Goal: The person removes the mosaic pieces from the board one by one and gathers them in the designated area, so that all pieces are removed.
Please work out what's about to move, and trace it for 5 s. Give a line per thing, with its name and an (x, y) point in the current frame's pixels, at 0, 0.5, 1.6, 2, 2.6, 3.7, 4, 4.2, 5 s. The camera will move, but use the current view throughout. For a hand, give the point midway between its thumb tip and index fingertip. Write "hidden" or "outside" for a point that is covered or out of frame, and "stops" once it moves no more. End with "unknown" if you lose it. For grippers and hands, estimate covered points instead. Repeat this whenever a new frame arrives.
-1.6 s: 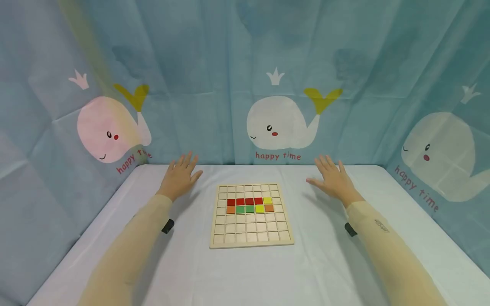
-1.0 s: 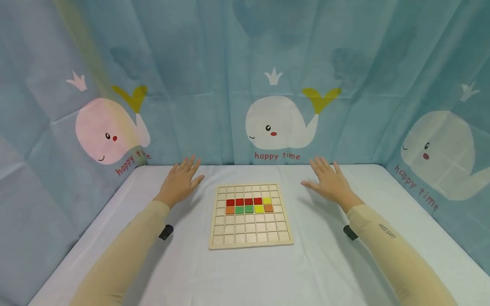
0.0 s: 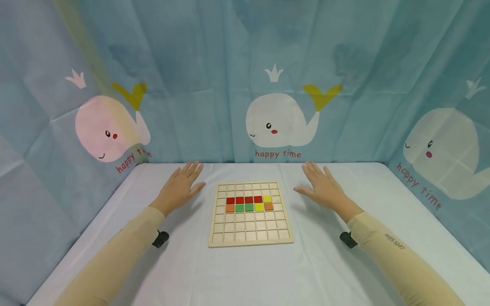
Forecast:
left hand: (197, 175) (201, 180) (206, 187) (207, 188) (206, 196) (209, 207) stops
right hand: (296, 177) (290, 183) (275, 193) (272, 192) (273, 196) (267, 198) stops

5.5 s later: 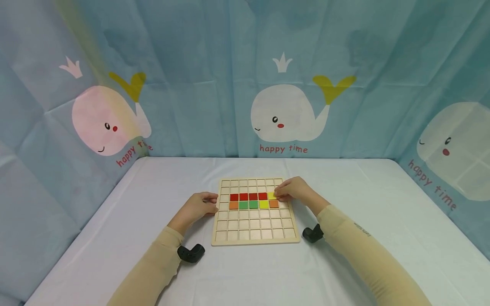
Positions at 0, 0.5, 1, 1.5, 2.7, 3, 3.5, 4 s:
yellow square mosaic tile: (272, 196) (272, 195) (272, 195) (277, 193) (298, 188) (300, 188) (304, 189) (306, 190)
right hand: (270, 193) (269, 192) (269, 192) (273, 190) (296, 185) (299, 186) (303, 186) (305, 187)

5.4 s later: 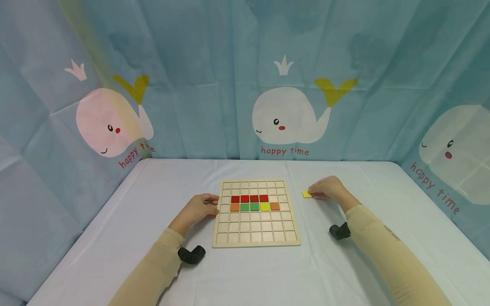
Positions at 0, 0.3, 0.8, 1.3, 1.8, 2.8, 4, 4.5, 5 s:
right hand: (307, 192) (306, 192) (306, 193) (304, 187) (290, 188) (270, 192) (261, 196) stops

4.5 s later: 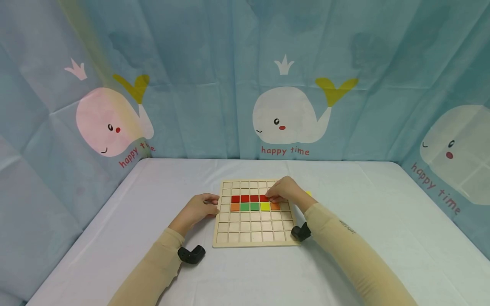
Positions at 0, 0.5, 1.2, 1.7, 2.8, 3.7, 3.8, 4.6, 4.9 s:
red square mosaic tile: (264, 198) (264, 198) (264, 197) (266, 197) (281, 197) (297, 199) (298, 199) (310, 196) (315, 196)
right hand: (261, 196) (261, 195) (261, 195) (263, 194) (278, 194) (295, 196) (296, 196) (309, 194) (314, 193)

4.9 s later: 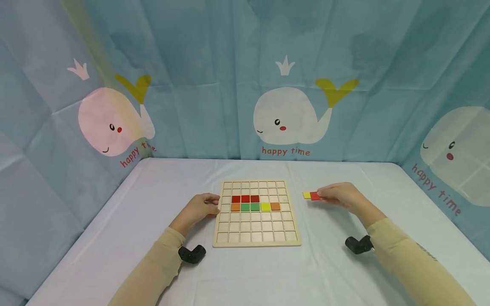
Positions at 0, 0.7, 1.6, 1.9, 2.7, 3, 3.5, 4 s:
right hand: (314, 193) (321, 191) (322, 191) (321, 192) (323, 190) (317, 188) (298, 189) (286, 189)

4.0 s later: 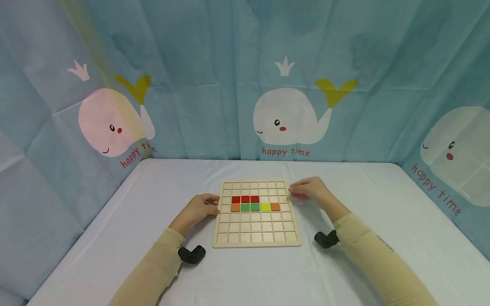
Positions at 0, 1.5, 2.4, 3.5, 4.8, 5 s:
right hand: (286, 189) (260, 194) (253, 196) (252, 198) (254, 194) (258, 193)

